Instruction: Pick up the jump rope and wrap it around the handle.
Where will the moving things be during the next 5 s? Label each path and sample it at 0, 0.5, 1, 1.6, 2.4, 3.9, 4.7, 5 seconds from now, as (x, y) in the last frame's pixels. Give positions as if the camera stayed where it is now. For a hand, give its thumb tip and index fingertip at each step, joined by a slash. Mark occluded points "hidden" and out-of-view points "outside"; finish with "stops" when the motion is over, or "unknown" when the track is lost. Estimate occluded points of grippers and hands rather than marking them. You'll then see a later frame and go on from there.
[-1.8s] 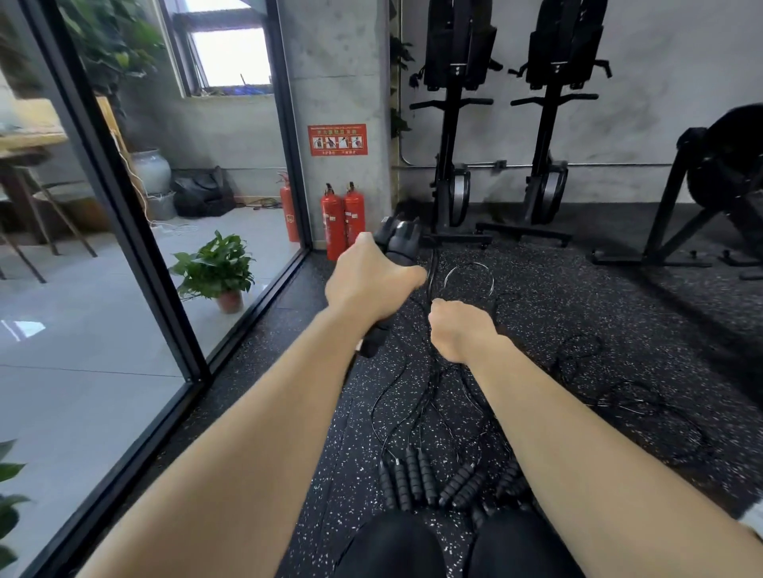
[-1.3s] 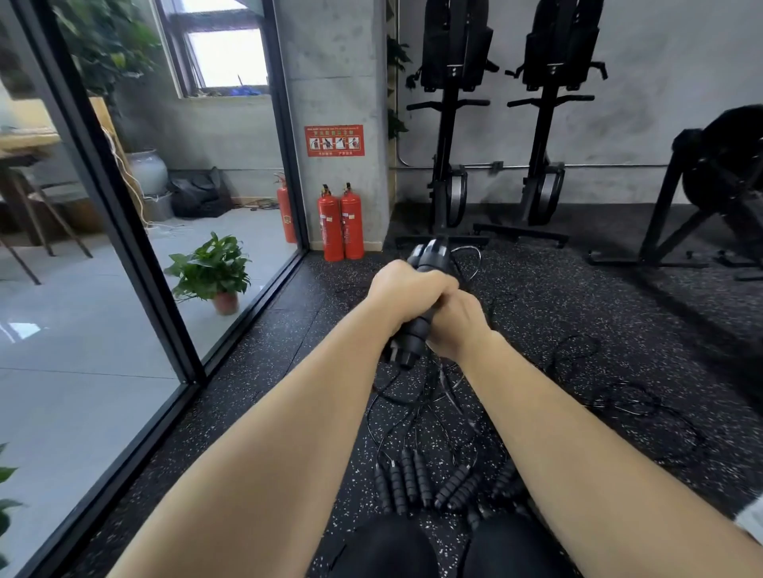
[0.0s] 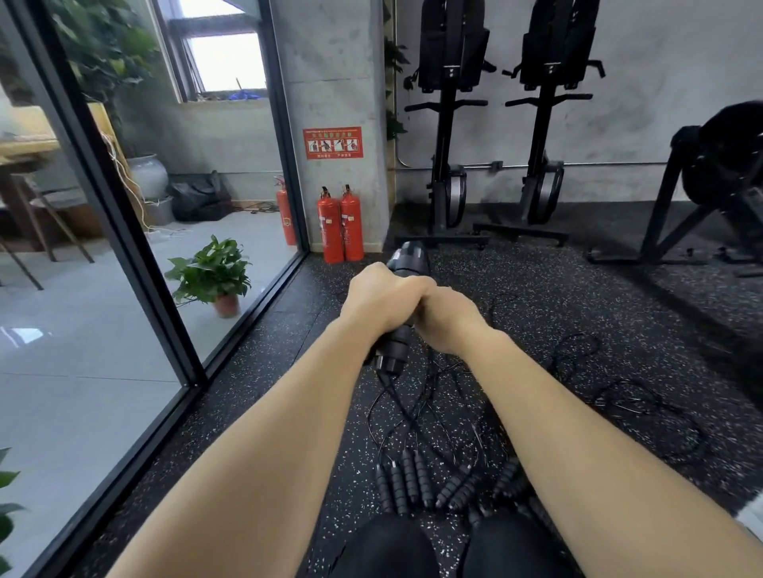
black jump rope with foam handles: (398, 307) (362, 273) (373, 303) (370, 302) (392, 341) (397, 387) (377, 374) (396, 391)
left hand: (429, 287)/(408, 288) (390, 257)/(377, 256) (404, 288)/(388, 289) (395, 299)/(376, 290) (408, 352)/(392, 327) (417, 388)/(413, 373) (384, 375)/(380, 361) (408, 391)/(415, 366)
right hand: (415, 304)/(414, 300) (473, 341)/(463, 341) (451, 292)/(435, 272) (448, 292)/(434, 290) (426, 294)/(414, 300) (408, 369)/(416, 386) (407, 334)/(429, 350) (389, 340)/(433, 361)

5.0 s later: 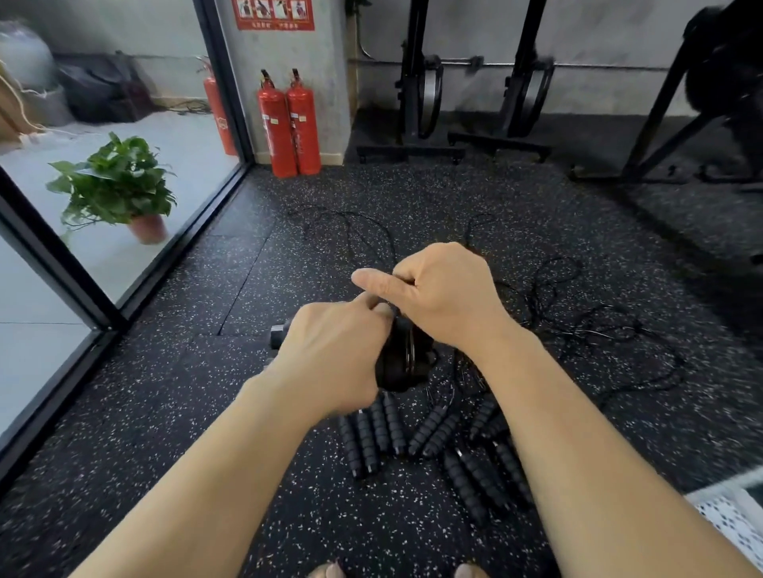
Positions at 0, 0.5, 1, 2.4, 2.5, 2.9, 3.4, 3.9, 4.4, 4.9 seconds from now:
black jump rope with foam handles: (364, 352) (385, 331) (301, 304) (390, 336) (375, 328) (348, 312) (357, 297) (323, 292) (376, 321) (433, 358)
left hand: (381, 349)/(392, 309) (401, 358)/(401, 321) (312, 307)/(292, 311) (413, 357)/(403, 333) (403, 349)/(381, 327) (377, 328)/(353, 321) (389, 305)/(345, 272) (328, 302)/(310, 285) (373, 325)/(370, 307) (416, 361)/(428, 346)
right hand: (351, 271)/(426, 304) (377, 292)/(380, 312) (351, 305)/(390, 345) (424, 309)/(419, 311) (414, 311)/(410, 321) (377, 315)/(371, 327) (376, 277)/(360, 290) (394, 284)/(431, 332) (414, 239)/(479, 285) (422, 269)/(463, 310)

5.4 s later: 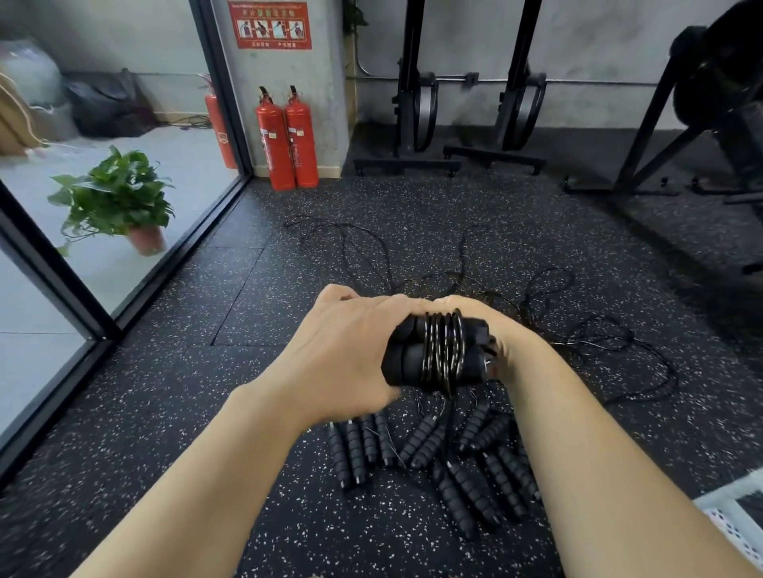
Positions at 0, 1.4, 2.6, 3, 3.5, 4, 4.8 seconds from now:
black jump rope with foam handles: (408, 352) (321, 318) (374, 305) (330, 301) (340, 295) (306, 301) (431, 381)
left hand: (403, 368)/(432, 322) (329, 311)/(316, 324) (385, 322)/(372, 299) (331, 314)/(311, 306) (347, 314)/(317, 300) (305, 317)/(289, 312) (399, 378)/(399, 368)
right hand: (400, 312)/(394, 333) (337, 270)/(387, 308) unknown

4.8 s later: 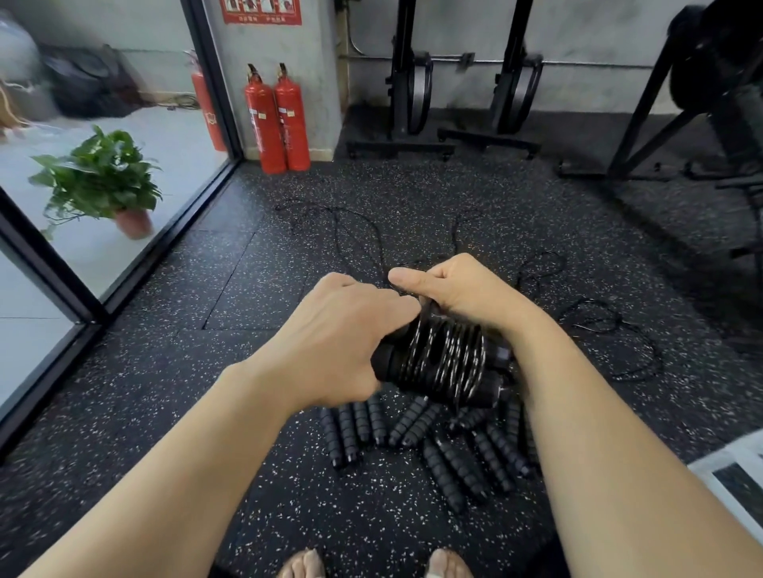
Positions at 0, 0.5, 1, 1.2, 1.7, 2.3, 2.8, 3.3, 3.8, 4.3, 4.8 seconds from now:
black jump rope with foam handles: (417, 355) (383, 296) (342, 270) (343, 263) (299, 268) (399, 344) (430, 353) (377, 270) (292, 260) (347, 296) (406, 354)
left hand: (385, 352)/(385, 342) (372, 326)/(359, 301) (344, 289)/(311, 280) (348, 300)/(311, 267) (294, 291)/(273, 279) (374, 331)/(393, 309) (386, 356)/(413, 329) (378, 305)/(354, 304) (292, 290)/(275, 301) (334, 303)/(322, 284) (366, 348)/(376, 337)
right hand: (383, 274)/(422, 314) (399, 309)/(399, 317) (334, 266)/(346, 300) (337, 261)/(342, 299) (339, 272)/(378, 319) (369, 257)/(436, 296) (394, 278)/(419, 324) (386, 288)/(383, 309) (346, 317)/(364, 337) (340, 272)/(372, 295) (378, 307)/(410, 318)

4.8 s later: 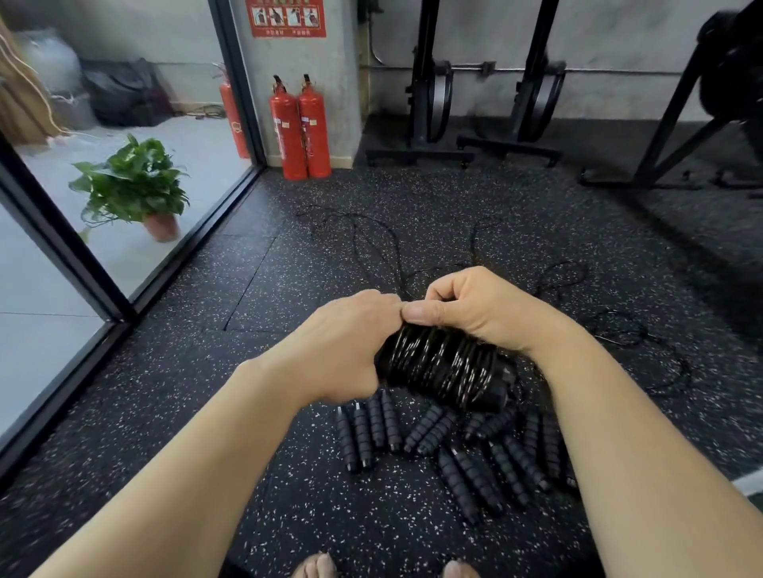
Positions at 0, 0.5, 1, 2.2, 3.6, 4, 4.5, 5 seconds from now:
black jump rope with foam handles: (427, 360) (439, 332) (404, 285) (341, 251) (348, 263) (346, 267) stops
left hand: (387, 353)/(398, 343) (402, 379)/(419, 329) (395, 344)/(406, 317) (325, 243)/(371, 263) (356, 284)/(354, 294) (348, 286)/(350, 295) (341, 302)/(345, 301) (344, 295)/(347, 295)
right hand: (401, 313)/(432, 324) (435, 306)/(421, 324) (408, 309)/(412, 338) (389, 281)/(386, 308) (350, 305)/(359, 302) (342, 311)/(351, 273) (333, 314)/(352, 294) (340, 313)/(350, 287)

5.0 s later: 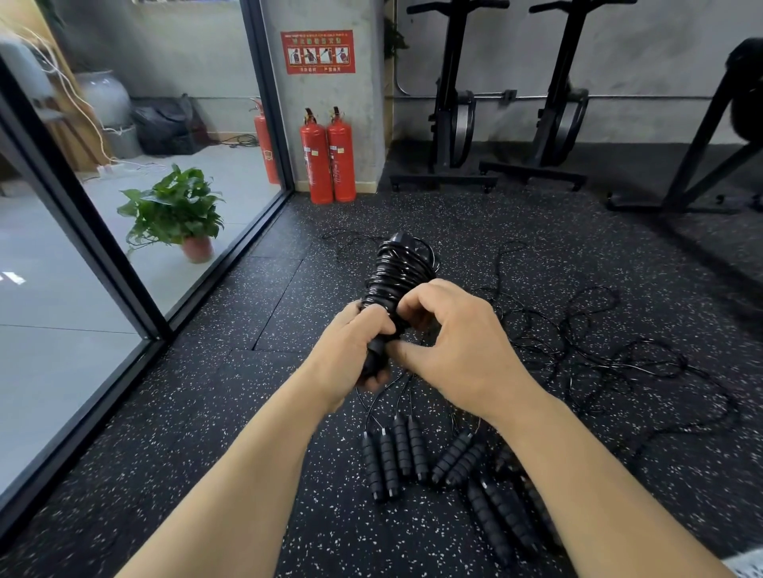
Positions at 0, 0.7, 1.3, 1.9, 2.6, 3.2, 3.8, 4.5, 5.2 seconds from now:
black jump rope with foam handles: (391, 300) (401, 298) (409, 290) (398, 287) (398, 280) (381, 284) (399, 309) (416, 293) (405, 283)
left hand: (390, 325)/(389, 324) (399, 301)/(409, 330) (411, 306)/(417, 319) (403, 295)/(406, 309) (406, 294)/(404, 301) (374, 294)/(389, 318) (392, 318)/(400, 340) (415, 284)/(429, 327) (432, 304)/(389, 277)
right hand: (386, 343)/(396, 318) (398, 340)/(407, 321) (404, 319)/(417, 314) (399, 310)/(403, 305) (404, 303)/(409, 306) (393, 301)/(381, 301) (398, 310)/(408, 319) (434, 291)/(440, 303) (437, 269)/(429, 288)

